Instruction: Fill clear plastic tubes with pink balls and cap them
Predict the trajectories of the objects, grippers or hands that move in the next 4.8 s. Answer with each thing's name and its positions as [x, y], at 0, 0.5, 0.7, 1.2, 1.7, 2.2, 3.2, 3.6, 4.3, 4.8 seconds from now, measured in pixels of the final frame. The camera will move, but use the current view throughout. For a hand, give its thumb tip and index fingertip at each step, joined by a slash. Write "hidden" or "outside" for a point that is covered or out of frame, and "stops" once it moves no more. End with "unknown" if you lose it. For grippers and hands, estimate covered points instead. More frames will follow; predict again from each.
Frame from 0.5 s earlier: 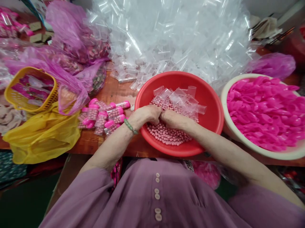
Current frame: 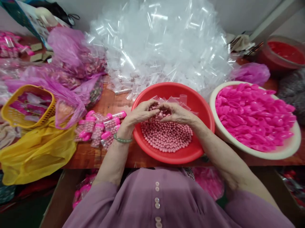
clear plastic tube: [160, 112] [163, 108] [163, 106] [160, 110] [162, 107] [160, 111] [148, 110] [160, 125] [164, 122] [159, 119]
pink plastic cap: hidden hidden hidden hidden hidden [243, 113] [156, 114] [163, 135] [170, 112] [166, 113]
left hand: [161, 112]/[162, 108] [165, 115]/[169, 107] [165, 113]/[168, 104] [168, 113]/[161, 112] [173, 114]/[169, 111] [173, 113]/[166, 111] [160, 114]/[156, 108] [168, 135]/[168, 127] [171, 129]/[173, 125] [168, 123]/[168, 123]
right hand: [160, 121]/[155, 113] [163, 117]/[157, 105] [162, 112]/[163, 105] [174, 111]/[175, 109] [221, 120]/[217, 121] [235, 113]/[243, 112] [169, 125]/[162, 121] [172, 144]/[163, 141] [172, 112]/[173, 109] [166, 112]/[165, 110]

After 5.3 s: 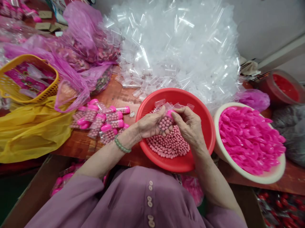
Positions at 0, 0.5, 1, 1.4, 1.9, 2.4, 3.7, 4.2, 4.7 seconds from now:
clear plastic tube: [165, 123] [163, 121] [165, 121] [167, 121] [165, 121] [167, 124] [169, 115] [164, 118] [164, 117]
pink plastic cap: [171, 114] [169, 113] [169, 113] [172, 112] [169, 113] [184, 108] [176, 108] [166, 111] [168, 109]
left hand: [168, 107]/[173, 123] [165, 105]/[170, 118] [165, 108]/[174, 114] [165, 102]/[178, 116] [168, 105]/[174, 118] [178, 127]/[175, 128] [176, 121]/[178, 119] [174, 119]/[176, 118] [172, 115]/[172, 117]
right hand: [172, 113]/[172, 113] [163, 120]/[167, 111] [157, 126]/[166, 107] [160, 125]/[172, 107] [158, 127]/[167, 107] [183, 107]/[183, 103] [174, 106]/[177, 103] [169, 109]/[168, 107] [170, 113]/[168, 103]

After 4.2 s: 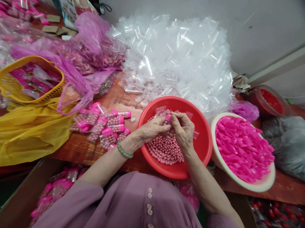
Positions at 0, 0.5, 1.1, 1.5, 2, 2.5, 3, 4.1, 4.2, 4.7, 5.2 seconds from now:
clear plastic tube: [167, 125] [166, 124] [169, 127] [164, 127] [156, 129] hidden hidden hidden hidden hidden hidden
clear plastic tube: hidden hidden hidden hidden hidden hidden [176, 124] hidden hidden [165, 132] [168, 128]
left hand: [177, 127]/[177, 125] [175, 123]/[173, 124] [176, 124]/[175, 126] [169, 111]/[171, 122] [159, 114]/[157, 119] unknown
right hand: [171, 117]/[170, 114] [172, 120]/[170, 111] [162, 129]/[169, 113] [159, 130]/[165, 114] [156, 129]/[153, 115] [187, 132]/[188, 126] [178, 129]/[175, 128] [161, 144]/[158, 144] [158, 145]/[154, 144] [168, 140]/[162, 133] [169, 134]/[166, 125]

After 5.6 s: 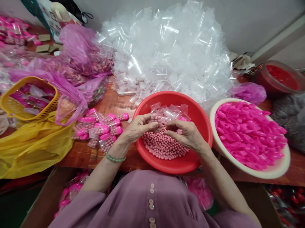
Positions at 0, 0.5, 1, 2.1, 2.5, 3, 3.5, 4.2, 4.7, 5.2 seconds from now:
pink plastic cap: [182, 118] [182, 118] [182, 118] [182, 119] [173, 122] [168, 131] [176, 138] [180, 134] [169, 138] [165, 136]
clear plastic tube: [155, 120] [159, 124] [160, 125] [165, 131] [161, 125] [161, 132] [165, 137] [167, 141] [164, 144] [159, 141]
left hand: [161, 125]/[161, 120] [167, 129]/[161, 129] [167, 133]/[170, 128] [174, 138]/[172, 133] [174, 126]/[167, 125] [174, 140]/[168, 128] [178, 144]/[174, 136] [177, 146]/[177, 137] [178, 154]/[171, 147] [173, 149]/[165, 146]
right hand: [164, 132]/[165, 129] [164, 128]/[173, 131] [159, 128]/[159, 126] [191, 123]/[187, 122] [179, 130]/[176, 123] [175, 140]/[171, 137] [177, 144]/[180, 134] [182, 134]/[180, 127] [172, 137]/[166, 130] [165, 142]/[160, 130]

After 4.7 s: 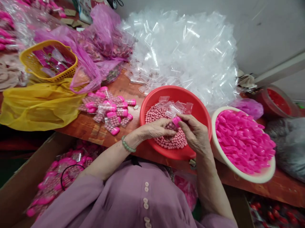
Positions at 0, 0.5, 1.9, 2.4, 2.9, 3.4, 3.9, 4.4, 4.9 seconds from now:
pink plastic cap: [176, 122] [174, 119] [167, 118] [118, 102] [108, 103] stops
clear plastic tube: [171, 126] [168, 122] [165, 126] [116, 107] [109, 109] stops
clear plastic tube: hidden hidden hidden [173, 107] [174, 110] [164, 115] [158, 125] [167, 119] [167, 117]
left hand: [182, 136]/[176, 131] [180, 129]/[170, 130] [171, 108]/[171, 117] [126, 98]/[125, 104] [163, 124]/[165, 119] [160, 128]/[158, 134] [159, 125]/[162, 120] [170, 123]/[176, 116] [170, 120]/[172, 118]
right hand: [179, 122]/[175, 114] [172, 126]/[170, 114] [159, 127]/[167, 106] [174, 108]/[175, 106] [170, 111]/[170, 105] [165, 126]/[164, 129] [155, 129]/[149, 124] [169, 125]/[162, 114] [172, 123]/[169, 113]

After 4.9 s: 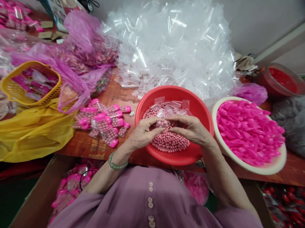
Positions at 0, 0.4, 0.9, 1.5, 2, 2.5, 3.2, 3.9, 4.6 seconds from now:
clear plastic tube: [163, 124] [161, 125] [159, 122] [154, 115] [150, 113] [150, 113] [151, 113] [156, 114] [160, 117]
left hand: [166, 128]/[168, 124] [165, 129]/[167, 127] [166, 127]/[164, 128] [161, 116]/[160, 114] [161, 116]/[157, 110] [160, 116]/[155, 112] [162, 117]/[156, 113] [167, 115]/[162, 112] [170, 118]/[168, 116]
right hand: [169, 130]/[164, 120] [166, 132]/[162, 120] [166, 129]/[172, 127] [162, 116]/[162, 113] [161, 110]/[160, 108] [171, 113]/[168, 108] [226, 122]/[223, 119] [172, 123]/[170, 111] [171, 124]/[170, 120]

